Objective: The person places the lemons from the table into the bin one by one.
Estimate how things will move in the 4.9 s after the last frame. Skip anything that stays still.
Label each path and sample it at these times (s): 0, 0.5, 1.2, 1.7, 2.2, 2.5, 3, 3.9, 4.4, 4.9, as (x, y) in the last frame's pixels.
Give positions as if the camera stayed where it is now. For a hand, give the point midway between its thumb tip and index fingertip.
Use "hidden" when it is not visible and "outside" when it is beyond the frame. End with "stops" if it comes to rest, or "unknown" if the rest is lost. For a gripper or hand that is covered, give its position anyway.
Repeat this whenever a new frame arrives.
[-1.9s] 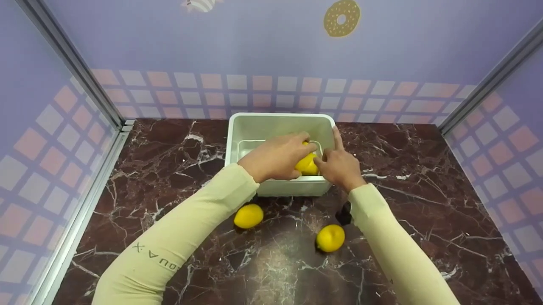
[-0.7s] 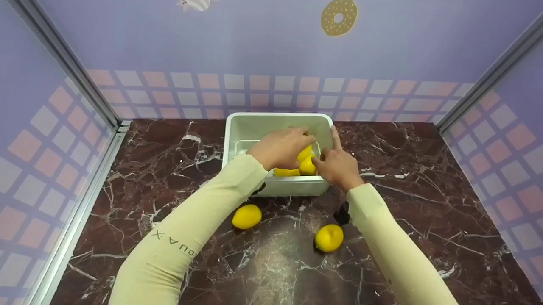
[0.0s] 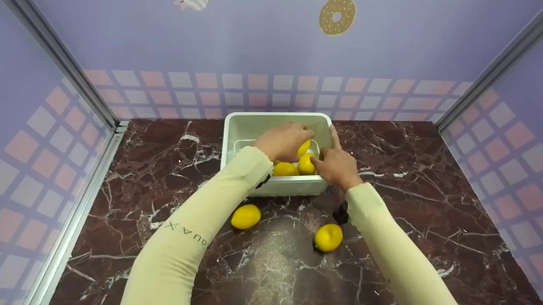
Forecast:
left hand: (301, 145) (307, 141) (307, 136) (310, 136) (310, 136) (309, 140) (310, 147) (306, 151) (306, 158) (306, 168)

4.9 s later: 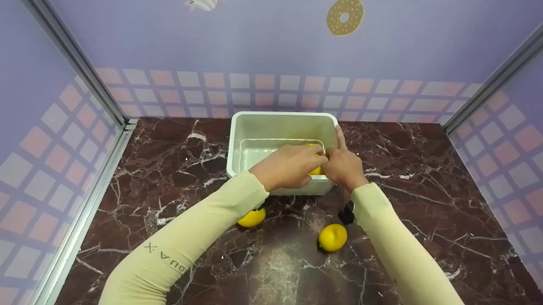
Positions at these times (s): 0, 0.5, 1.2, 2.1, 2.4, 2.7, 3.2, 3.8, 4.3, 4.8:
left hand: (311, 167) (312, 177) (312, 187) (318, 207) (320, 213) (323, 219) (325, 229) (329, 240) (330, 244) (320, 247)

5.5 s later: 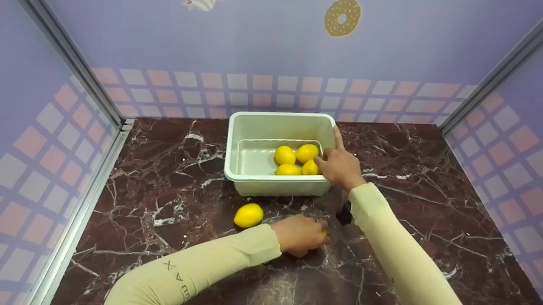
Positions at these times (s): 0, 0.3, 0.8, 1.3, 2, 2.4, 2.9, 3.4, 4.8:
yellow lemon: (317, 236) (314, 234) (307, 230) (303, 223) (304, 206) (301, 196) (298, 185) (294, 173) (287, 154)
left hand: (313, 240) (308, 237) (306, 228) (302, 222) (305, 206) (303, 195) (301, 185) (298, 173) (291, 152)

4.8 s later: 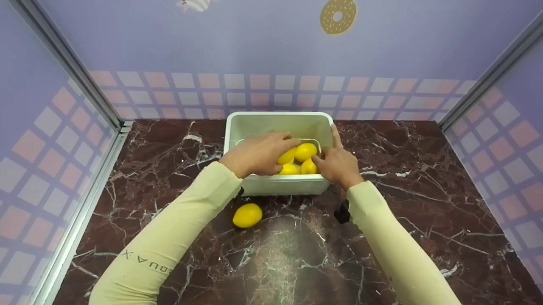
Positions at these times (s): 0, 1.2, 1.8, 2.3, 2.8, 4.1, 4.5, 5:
yellow lemon: (284, 153) (269, 147) (267, 169) stops
left hand: (288, 152) (276, 134) (278, 143) (280, 152) (275, 169) (258, 214) stops

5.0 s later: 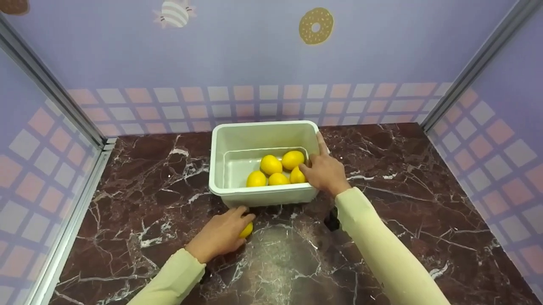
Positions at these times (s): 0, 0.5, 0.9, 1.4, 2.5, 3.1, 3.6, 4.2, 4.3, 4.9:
yellow lemon: (241, 228) (241, 228) (241, 228) (242, 227) (244, 224) (245, 222) (247, 218) (249, 215) (249, 214) (252, 206)
left hand: (247, 225) (245, 227) (246, 227) (245, 227) (248, 225) (250, 222) (251, 219) (251, 215) (252, 214) (251, 208)

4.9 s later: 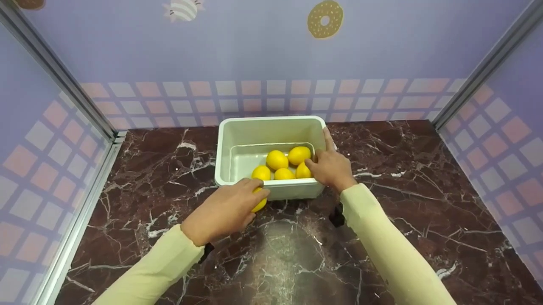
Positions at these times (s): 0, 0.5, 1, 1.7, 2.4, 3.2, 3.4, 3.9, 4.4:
yellow lemon: (256, 200) (257, 192) (258, 186) (259, 178) (255, 168) (256, 162) (256, 160) (257, 154) (256, 150)
left hand: (256, 202) (257, 194) (260, 188) (264, 177) (256, 169) (258, 160) (258, 159) (258, 154) (259, 148)

